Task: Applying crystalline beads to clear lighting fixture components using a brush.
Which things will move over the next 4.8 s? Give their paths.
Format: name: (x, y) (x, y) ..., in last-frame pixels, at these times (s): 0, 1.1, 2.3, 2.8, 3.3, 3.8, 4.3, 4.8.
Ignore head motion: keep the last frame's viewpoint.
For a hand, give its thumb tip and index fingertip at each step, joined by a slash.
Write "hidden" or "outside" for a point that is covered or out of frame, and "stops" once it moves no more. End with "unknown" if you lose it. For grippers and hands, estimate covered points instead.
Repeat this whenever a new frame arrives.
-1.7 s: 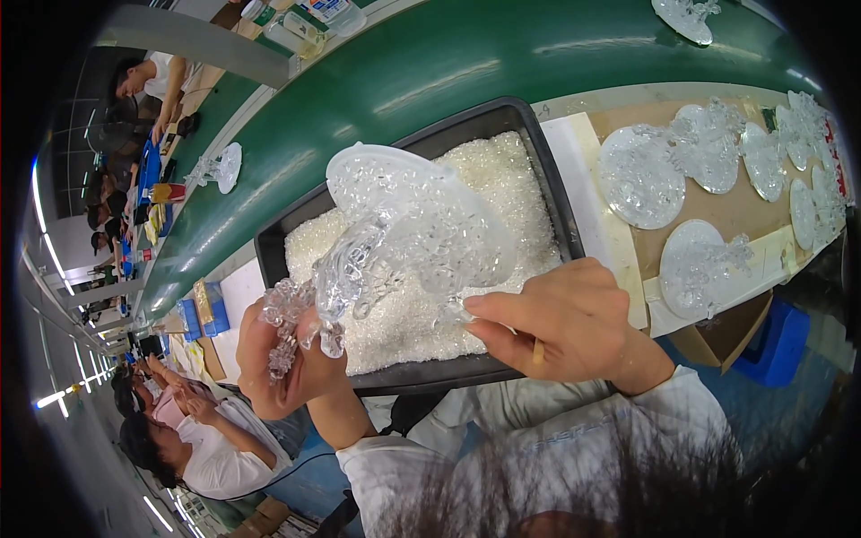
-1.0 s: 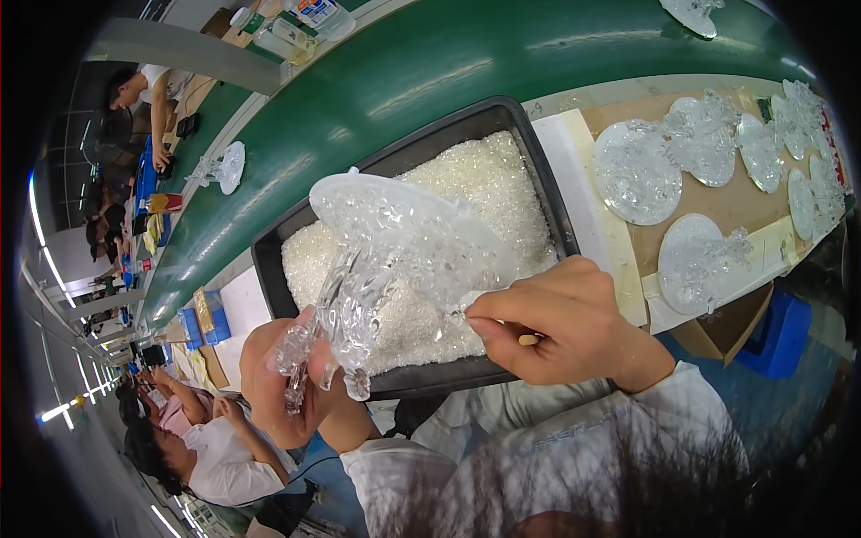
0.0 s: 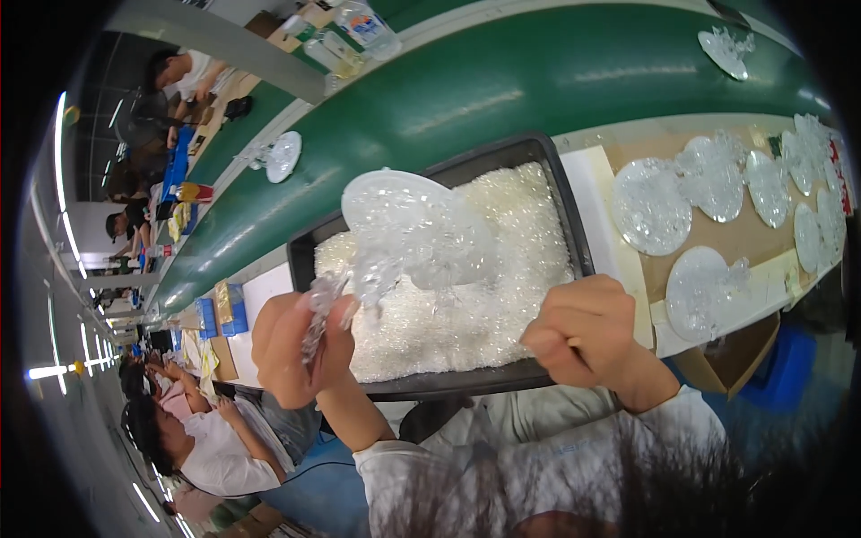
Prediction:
clear ornament with round base: (401, 242) (333, 285) (301, 270) (312, 258) (325, 249) (336, 243) (336, 245) (343, 251)
clear ornament with round base: (277, 156) (288, 151) (405, 236) (472, 247) (435, 282) (416, 296) stops
thin wooden brush: (573, 343) hidden (436, 56) (501, 239) (457, 275) (480, 290) (505, 306) (533, 324)
left hand: (334, 298)/(288, 301) (318, 264)/(295, 259) (273, 254)/(253, 253) (279, 236)/(259, 235) (294, 224)/(275, 226) (305, 222)/(283, 220) (306, 225)/(284, 226) (314, 233)/(292, 232)
right hand: (521, 337)/(519, 330) (272, 156)/(274, 138) (385, 129)/(367, 125) (506, 240)/(481, 231) (468, 290)/(453, 278) (459, 333)/(468, 314) (458, 385)/(455, 379) (505, 324)/(511, 320)

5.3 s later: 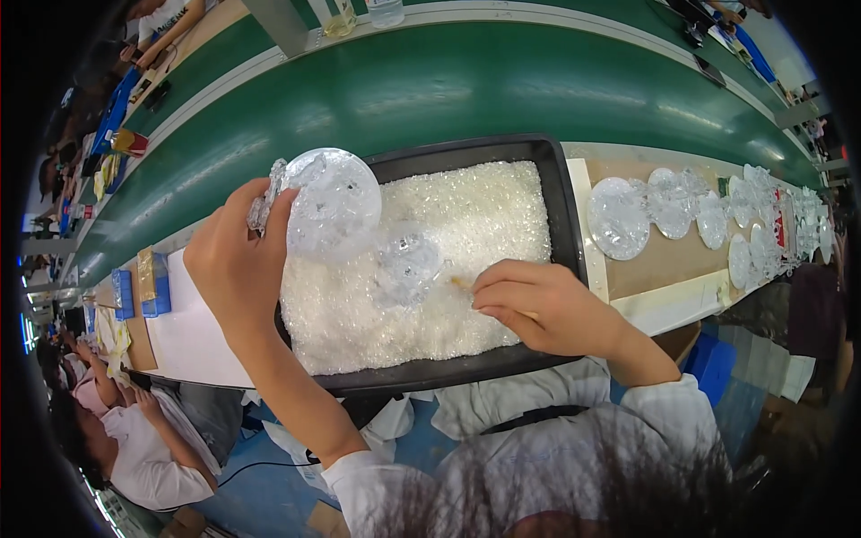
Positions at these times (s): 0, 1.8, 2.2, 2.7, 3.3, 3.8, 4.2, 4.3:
clear ornament with round base: (323, 206) (278, 201) (301, 205) (331, 190) (376, 185) (385, 183) (396, 181) (387, 188)
thin wooden brush: (495, 299) (369, 264) (479, 278) (509, 273) (487, 268) (496, 265) (494, 279) (486, 293)
left hand: (290, 193)/(263, 187) (249, 188)/(222, 189) (271, 192)/(243, 191) (309, 200)/(278, 199) (375, 222)/(351, 217) (383, 229)/(352, 218) (382, 233)/(364, 227) (380, 238)/(357, 229)
right hand: (498, 308)/(492, 306) (366, 269)/(373, 268) (503, 269)/(479, 267) (534, 275)/(525, 261) (505, 278)/(483, 276) (503, 281)/(488, 284) (502, 286)/(495, 289) (497, 295)/(487, 300)

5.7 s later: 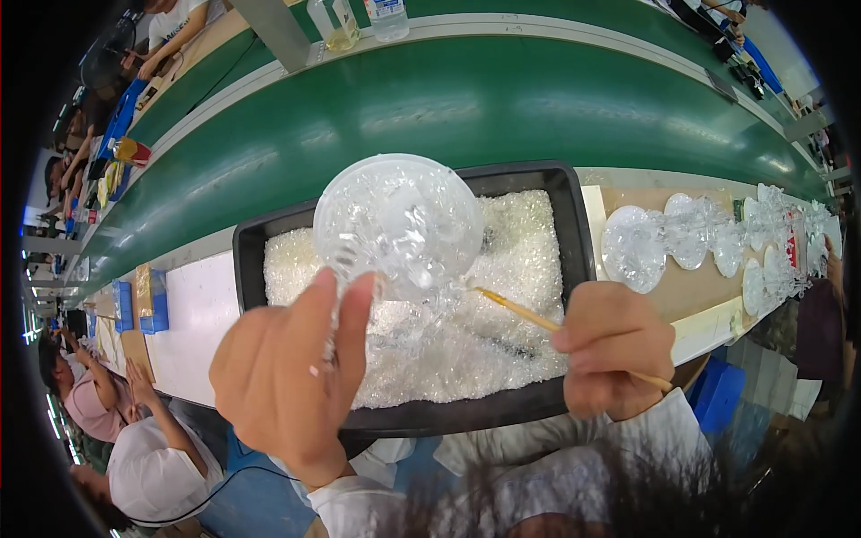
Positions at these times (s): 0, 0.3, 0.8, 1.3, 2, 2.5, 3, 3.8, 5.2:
clear ornament with round base: (397, 231) (402, 236) (399, 235) (418, 231) (416, 245) (433, 279) (421, 251) (417, 242) (445, 266)
thin wooden brush: (568, 336) (536, 360) (566, 325) (552, 334) (624, 330) (649, 318) (629, 325) (609, 317) (578, 314)
left hand: (357, 282)/(322, 269) (326, 243)/(288, 239) (330, 246)/(292, 242) (370, 272)/(340, 264) (383, 336)/(357, 343) (387, 359)/(361, 370) (351, 319)/(300, 332) (339, 296)/(298, 303) (377, 310)/(339, 301)
right hand: (557, 376)/(571, 347) (547, 425)/(558, 390) (564, 386)/(584, 368) (535, 377)/(556, 370) (682, 381)/(679, 369) (684, 340)/(684, 338) (640, 348)/(655, 344) (605, 345)/(635, 344) (525, 288)/(532, 281)

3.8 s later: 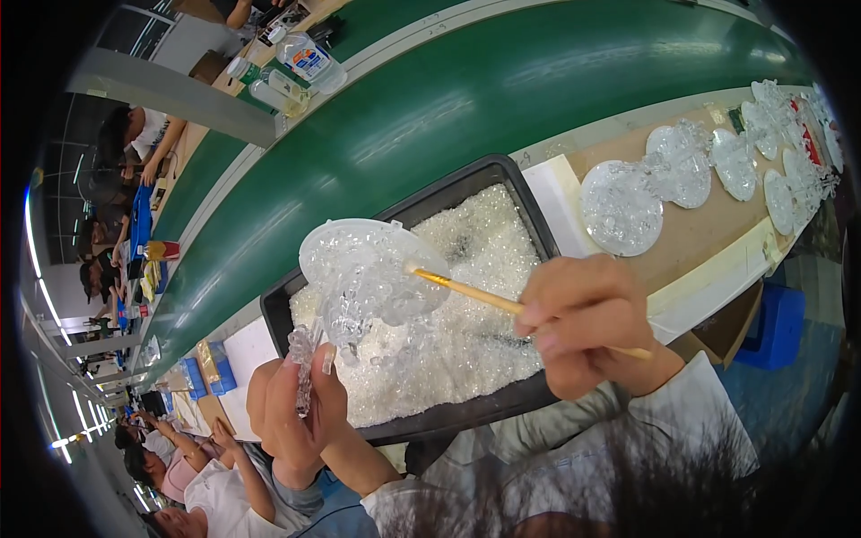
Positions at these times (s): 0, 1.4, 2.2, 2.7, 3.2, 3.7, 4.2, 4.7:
clear ornament with round base: (363, 286) (377, 304) (382, 299) (387, 284) (387, 290) (374, 292) (346, 309) (347, 306)
thin wooden brush: (527, 313) (516, 310) (540, 307) (547, 301) (509, 288) (525, 335) (484, 345) (506, 317)
left hand: (318, 342)/(287, 355) (345, 346)/(305, 349) (345, 339)/(309, 341) (321, 305)/(295, 299) (337, 322)/(306, 313) (339, 327)/(305, 320) (346, 337)/(310, 327) (356, 330)/(314, 324)
right hand: (541, 338)/(550, 338) (468, 296)/(460, 292) (485, 283)/(485, 277) (510, 282)/(495, 276) (461, 280)/(450, 270) (523, 331)/(498, 308) (535, 398)/(521, 373) (567, 351)/(556, 325)

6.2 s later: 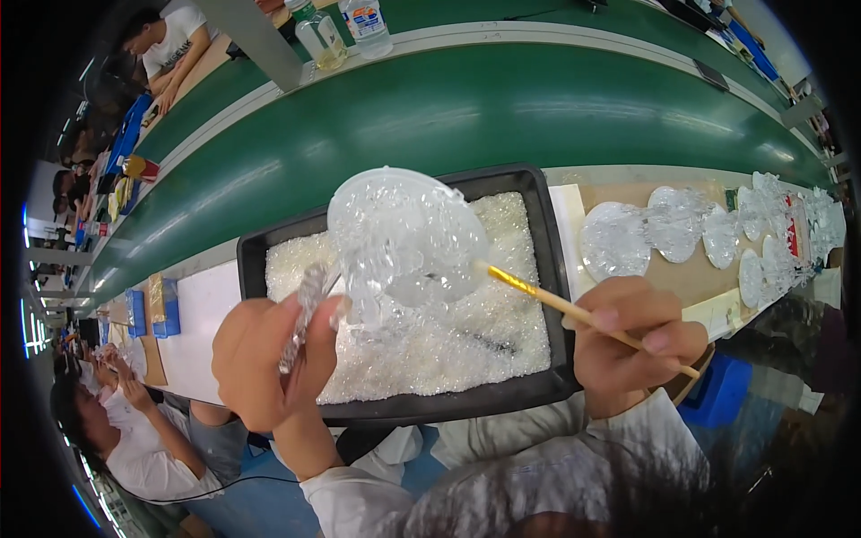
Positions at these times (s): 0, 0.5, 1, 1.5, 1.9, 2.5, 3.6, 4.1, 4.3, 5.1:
clear ornament with round base: (397, 249) (417, 254) (409, 260) (399, 250) (365, 135) (615, 132) stops
clear ornament with round base: (383, 325) (383, 325) (383, 325) (383, 325) (383, 325) (383, 325) (376, 307) (380, 300) (377, 288) (325, 295)
thin wooden brush: (587, 319) (583, 320) (529, 317) (570, 302) hidden hidden (538, 280) (569, 303) (576, 306) (555, 298)
left hand: (343, 289)/(300, 291) (338, 277)/(299, 281) (343, 271)/(306, 275) (329, 255)/(296, 256) (320, 93)/(288, 92) (381, 141)/(363, 99) (343, 260)/(327, 277) (338, 270)/(326, 287) (333, 269)/(318, 287) (341, 352)/(332, 360)
right hand: (677, 368)/(653, 329) (654, 381)/(635, 328) (572, 376)/(560, 321) (630, 395)/(622, 338) (510, 283)/(506, 280) (460, 295)/(469, 291) (527, 287)/(526, 288) (548, 294)/(551, 300) (553, 294)/(551, 301) (543, 297)/(545, 299)

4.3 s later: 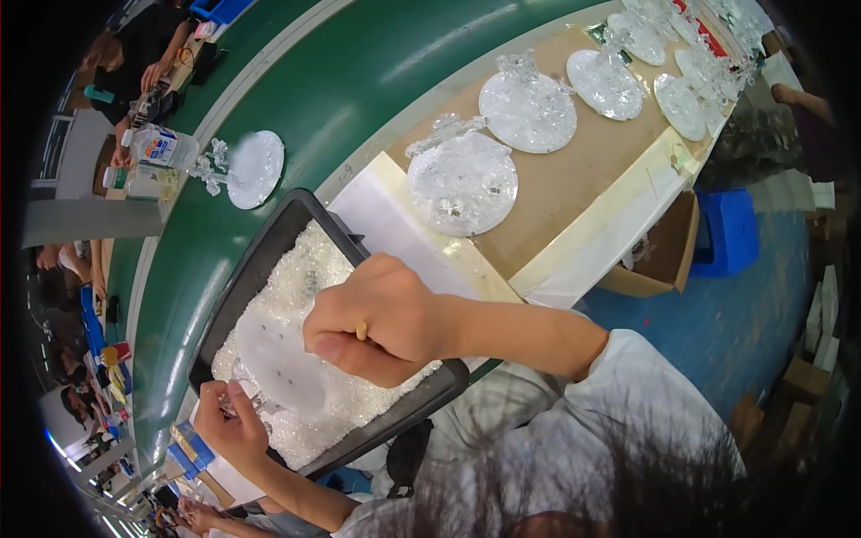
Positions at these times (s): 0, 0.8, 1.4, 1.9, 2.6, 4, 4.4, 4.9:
clear ornament with round base: (276, 366) (241, 396) (245, 381) (245, 385) (246, 407) (244, 362) (243, 366) (241, 344)
thin wooden brush: (362, 331) (331, 339) (353, 334) (372, 329) (340, 322) (224, 314) (207, 294) (246, 360)
left hand: (229, 379)/(231, 395) (276, 430)/(270, 441) (284, 408)/(274, 414) (271, 416)/(258, 430) (249, 461)/(245, 456) (223, 414)/(224, 399) (210, 416)/(217, 403) (211, 399)/(225, 403)
right hand: (316, 343)/(323, 346) (306, 353)/(317, 348) (311, 354)/(318, 348) (332, 325)/(331, 330) (315, 311)/(318, 310) (292, 372)/(284, 363) (267, 397)/(274, 384) (276, 340)/(296, 337)

